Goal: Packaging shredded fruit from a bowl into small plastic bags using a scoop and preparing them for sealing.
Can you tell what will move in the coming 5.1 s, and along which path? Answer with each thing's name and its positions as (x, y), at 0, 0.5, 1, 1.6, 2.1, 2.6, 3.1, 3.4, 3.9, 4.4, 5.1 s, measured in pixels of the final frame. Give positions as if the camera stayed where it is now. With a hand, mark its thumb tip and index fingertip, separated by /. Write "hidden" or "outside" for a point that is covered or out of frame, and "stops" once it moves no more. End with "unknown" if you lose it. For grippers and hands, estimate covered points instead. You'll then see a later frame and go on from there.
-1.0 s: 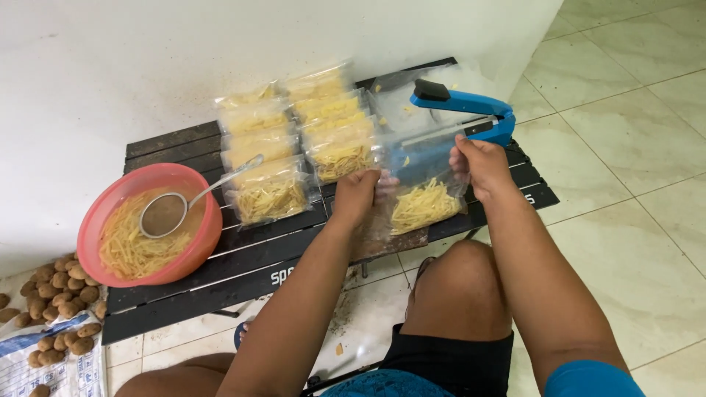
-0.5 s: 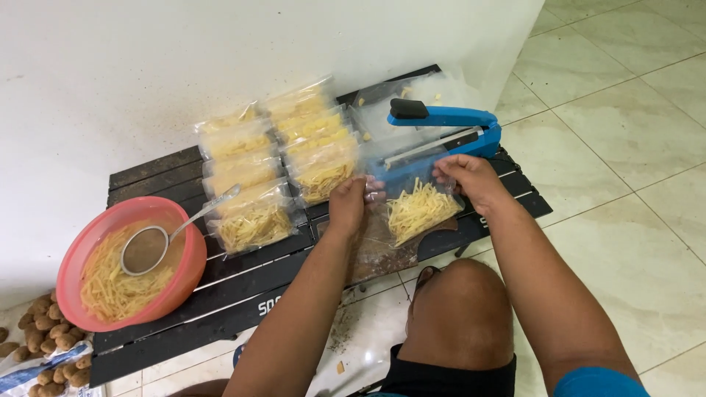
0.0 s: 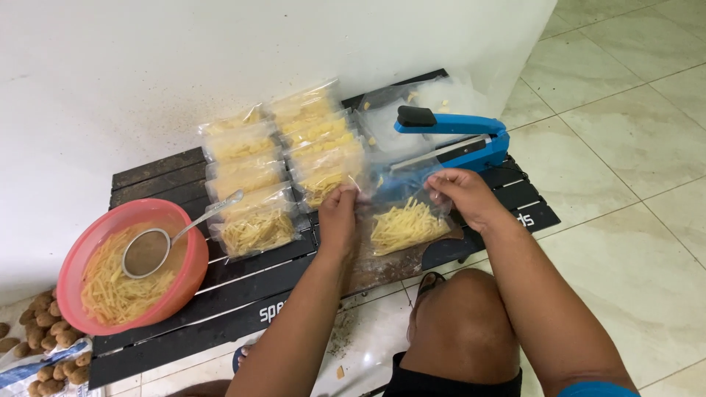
clear plastic bag of shredded fruit: (404, 214) (332, 258) (316, 272) (325, 262) (334, 265) (350, 254) (350, 258) (350, 259) (350, 259) (357, 258) (377, 233)
left hand: (356, 191)/(363, 193) (312, 243)/(313, 244) (276, 268)/(277, 259) (294, 254)/(286, 255) (278, 248)/(284, 248) (336, 260)/(327, 250) (347, 257)/(334, 256) (341, 255)/(334, 254) (337, 251)/(327, 252) (312, 251)/(317, 249) (328, 237)/(342, 240)
right hand: (431, 177)/(429, 184) (364, 224)/(368, 242) (344, 230)/(347, 247) (356, 226)/(355, 241) (368, 237)/(370, 246) (361, 242)/(365, 229) (361, 251)/(360, 250) (358, 250)/(370, 260) (364, 245)/(363, 254) (400, 229)/(385, 228) (426, 186)/(410, 208)

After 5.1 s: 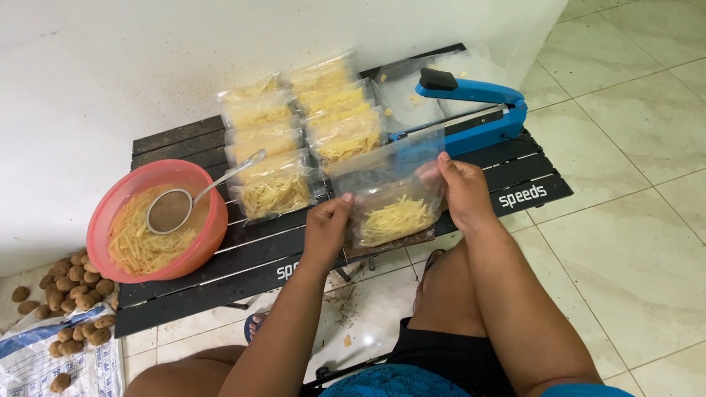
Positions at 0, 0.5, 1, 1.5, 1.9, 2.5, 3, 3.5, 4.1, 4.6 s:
clear plastic bag of shredded fruit: (393, 198) (398, 197) (433, 166) (438, 154) (436, 154) (439, 157) (437, 158) (433, 160) (439, 159) (431, 161)
left hand: (345, 202)/(357, 206) (356, 181)/(366, 193) (386, 151)/(392, 160) (388, 133)/(396, 147) (386, 142)/(388, 159) (407, 157)/(405, 136) (432, 171)/(423, 138) (432, 165)/(419, 136) (426, 153)/(423, 132) (420, 166)/(412, 134)
right hand: (442, 153)/(425, 175) (433, 170)/(426, 173) (471, 127)/(466, 137) (480, 115)/(478, 123) (480, 129)/(483, 126) (475, 136)/(471, 139) (456, 140)/(458, 125) (444, 139)/(444, 121) (460, 128)/(457, 115) (439, 147)/(437, 143)

